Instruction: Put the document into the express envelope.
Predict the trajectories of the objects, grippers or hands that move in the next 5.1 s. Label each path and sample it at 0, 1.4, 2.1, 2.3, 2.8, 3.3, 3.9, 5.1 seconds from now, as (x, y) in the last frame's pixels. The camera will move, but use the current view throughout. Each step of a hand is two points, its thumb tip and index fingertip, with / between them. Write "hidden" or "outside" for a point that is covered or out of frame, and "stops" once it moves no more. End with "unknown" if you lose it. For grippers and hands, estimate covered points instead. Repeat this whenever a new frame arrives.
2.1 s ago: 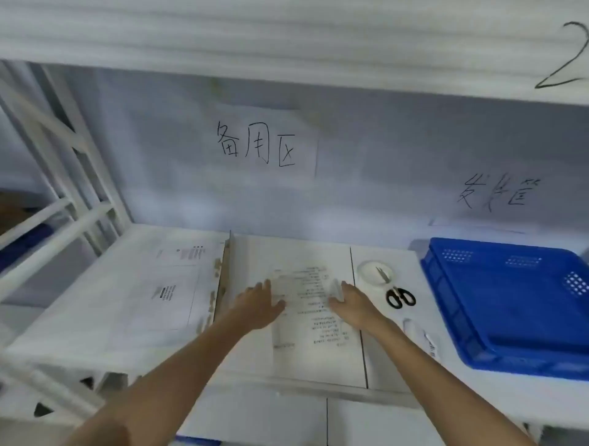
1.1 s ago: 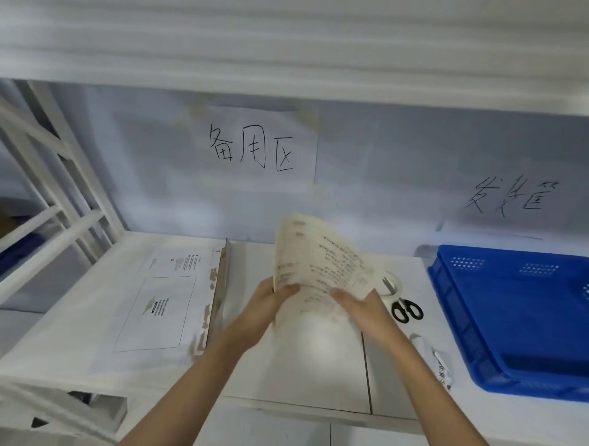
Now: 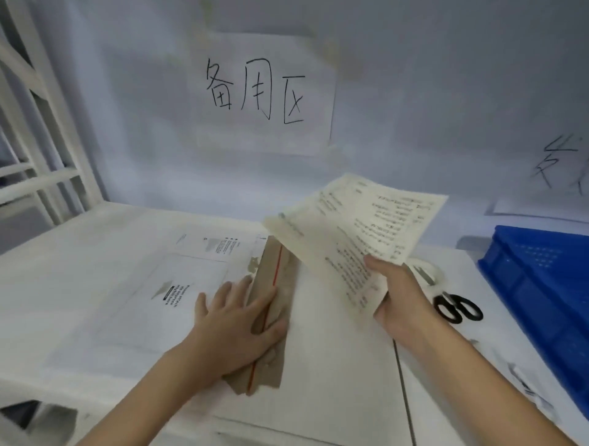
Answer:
printed paper document: (354, 235) (412, 361) (425, 358) (417, 371) (420, 437) (409, 434) (409, 384) (331, 395)
white express envelope: (170, 303) (207, 427) (219, 416) (212, 419) (212, 408) (212, 416) (211, 403) (210, 399)
left hand: (287, 319)/(275, 281) (314, 431)/(267, 425) (286, 414)/(266, 408) (283, 414)/(259, 404) (274, 395)/(253, 403) (274, 391)/(254, 429) (279, 396)/(253, 410) (271, 384)/(249, 403)
right hand: (361, 260)/(354, 242) (438, 388)/(414, 351) (458, 389)/(425, 353) (451, 400)/(421, 374) outside (473, 429)/outside (465, 371)/(462, 417) (393, 390)/(368, 383)

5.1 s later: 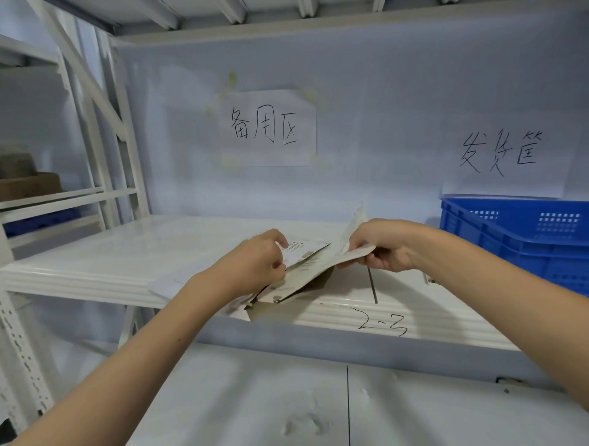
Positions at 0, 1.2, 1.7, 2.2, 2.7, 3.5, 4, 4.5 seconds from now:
printed paper document: (318, 265) (324, 274) (321, 279) hidden hidden hidden hidden hidden
white express envelope: (241, 274) (252, 278) (249, 277) (253, 279) (252, 283) (297, 296) (305, 292) (307, 286)
left hand: (280, 264)/(266, 279) (250, 285)/(246, 261) (257, 285)/(248, 260) (258, 281)/(250, 261) (256, 284)/(248, 262) (264, 297)/(274, 298) (277, 336)/(286, 292) (317, 329)/(303, 280)
right hand: (355, 255)/(340, 254) (339, 261)/(324, 255) (305, 248)/(298, 252) (334, 271)/(325, 273) (331, 281)/(318, 282) (345, 270)/(345, 259) (342, 248)/(346, 248) (338, 243)/(335, 253)

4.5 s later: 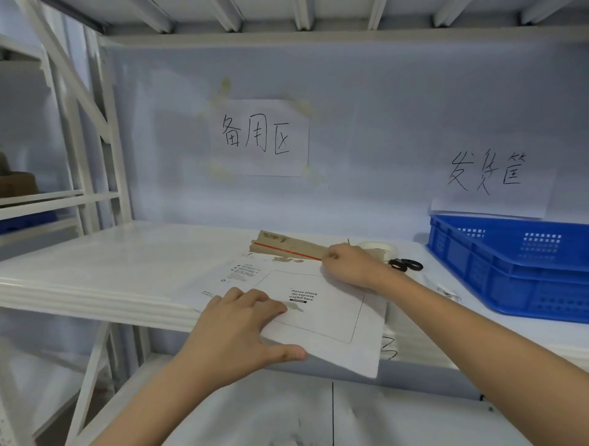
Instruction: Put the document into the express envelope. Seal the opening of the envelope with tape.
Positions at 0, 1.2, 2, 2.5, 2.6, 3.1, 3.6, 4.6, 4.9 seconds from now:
white express envelope: (294, 303) (308, 302) (316, 303) stops
white tape roll: (377, 251) (377, 251) (288, 239) (286, 241) (286, 239) (284, 238) (282, 238) (283, 239) (282, 230)
left hand: (304, 354)/(291, 298) (285, 257)/(283, 256) (280, 265)/(282, 272) (271, 242)/(268, 232) (270, 241)/(269, 232) (269, 238)/(268, 240) (265, 236)/(267, 239) (249, 226)/(251, 230) (248, 225)/(248, 227)
right hand: (328, 258)/(324, 268) (381, 253)/(387, 257) (296, 245)/(295, 247) (294, 251)/(294, 249) (293, 251)/(293, 249) (291, 251)/(289, 249) (290, 250)/(287, 247) (297, 235)/(305, 246) (295, 238)/(298, 240)

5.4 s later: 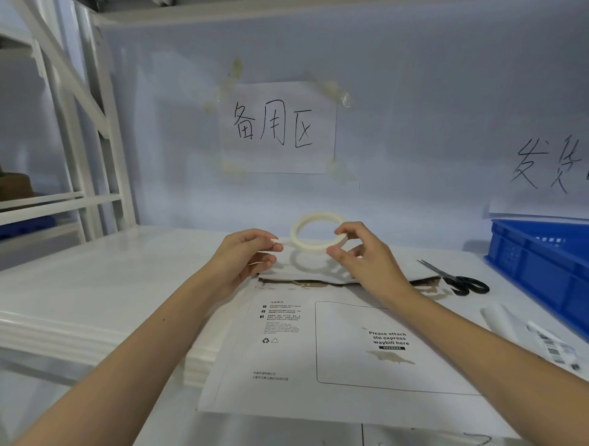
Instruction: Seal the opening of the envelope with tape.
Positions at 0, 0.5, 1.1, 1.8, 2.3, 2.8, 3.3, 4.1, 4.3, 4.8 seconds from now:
white tape roll: (318, 232) (314, 219) (334, 243) (331, 263) (329, 263) (328, 263) (330, 263) (371, 265) stops
left hand: (271, 243)/(277, 241) (278, 243)/(279, 247) (269, 263)/(266, 256) (265, 283)/(263, 274) (265, 285)/(263, 274) (261, 291)/(250, 282) (262, 288)/(242, 276) (278, 270)/(281, 270) (288, 271)/(283, 273) (288, 278)/(281, 268)
right hand: (330, 246)/(335, 234) (327, 227)/(339, 219) (348, 237)/(334, 223) (349, 256)/(328, 238) (347, 254)/(324, 230) (346, 254)/(323, 230) (347, 261)/(333, 249) (371, 237)/(347, 235) (366, 235)/(352, 239) (367, 230)/(374, 253)

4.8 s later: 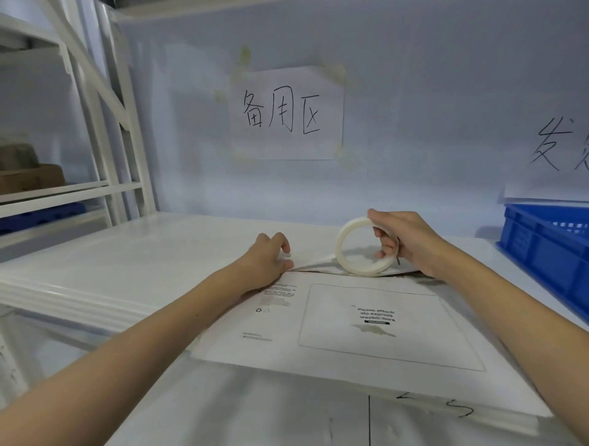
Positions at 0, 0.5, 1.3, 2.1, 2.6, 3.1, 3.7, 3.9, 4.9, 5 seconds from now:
white express envelope: (354, 324) (302, 317) (299, 316) (270, 309) (242, 294) (241, 294) (236, 291) (238, 291) (236, 287) (236, 286)
white tape roll: (366, 246) (369, 252) (384, 256) (375, 259) (343, 249) (365, 260) (358, 255) (375, 260) (381, 255) (380, 254)
left hand: (291, 260)/(286, 251) (274, 254)/(272, 244) (301, 257)/(275, 237) (308, 258)/(297, 239) (282, 248)/(284, 234) (305, 259)/(291, 239) (323, 261)/(313, 239) (322, 264)/(315, 241) (336, 267)/(325, 238) (336, 268)/(328, 238)
right hand: (367, 213)/(373, 236) (357, 222)/(360, 240) (370, 219)/(377, 244) (363, 222)/(372, 252) (353, 222)/(360, 256) (355, 222)/(370, 251) (361, 220)/(373, 249) (367, 222)/(379, 248) (368, 221)/(371, 243) (368, 221)/(368, 244)

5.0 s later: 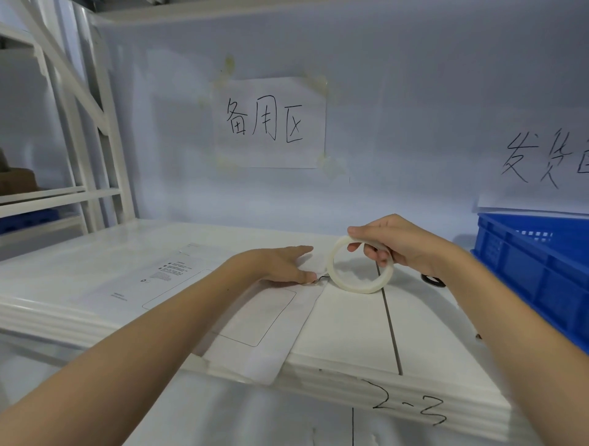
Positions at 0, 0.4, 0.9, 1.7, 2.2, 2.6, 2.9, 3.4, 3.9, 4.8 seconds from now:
white express envelope: (214, 296) (214, 296) (212, 296) (222, 306) stops
white tape roll: (359, 263) (364, 262) (364, 263) (371, 259) (374, 259) (377, 260) (379, 259) stops
black-handled scissors: (432, 279) (432, 279) (432, 279) (432, 279) (432, 279) (432, 279) (432, 279) (430, 272) (442, 258) (323, 282)
left hand: (317, 276)/(310, 246) (328, 267)/(327, 248) (322, 271)/(325, 251) (279, 239)/(271, 221) (277, 222)/(262, 212) (354, 259)/(340, 275) (351, 253)/(367, 248) (348, 253)/(365, 253) stops
right hand: (347, 230)/(348, 253) (355, 227)/(356, 251) (351, 229)/(360, 251) (371, 227)/(376, 247) (375, 228)/(384, 247) (375, 228)/(382, 247) (375, 226)/(376, 249) (442, 272)/(451, 272) (448, 258)/(469, 261) (352, 281)/(378, 304)

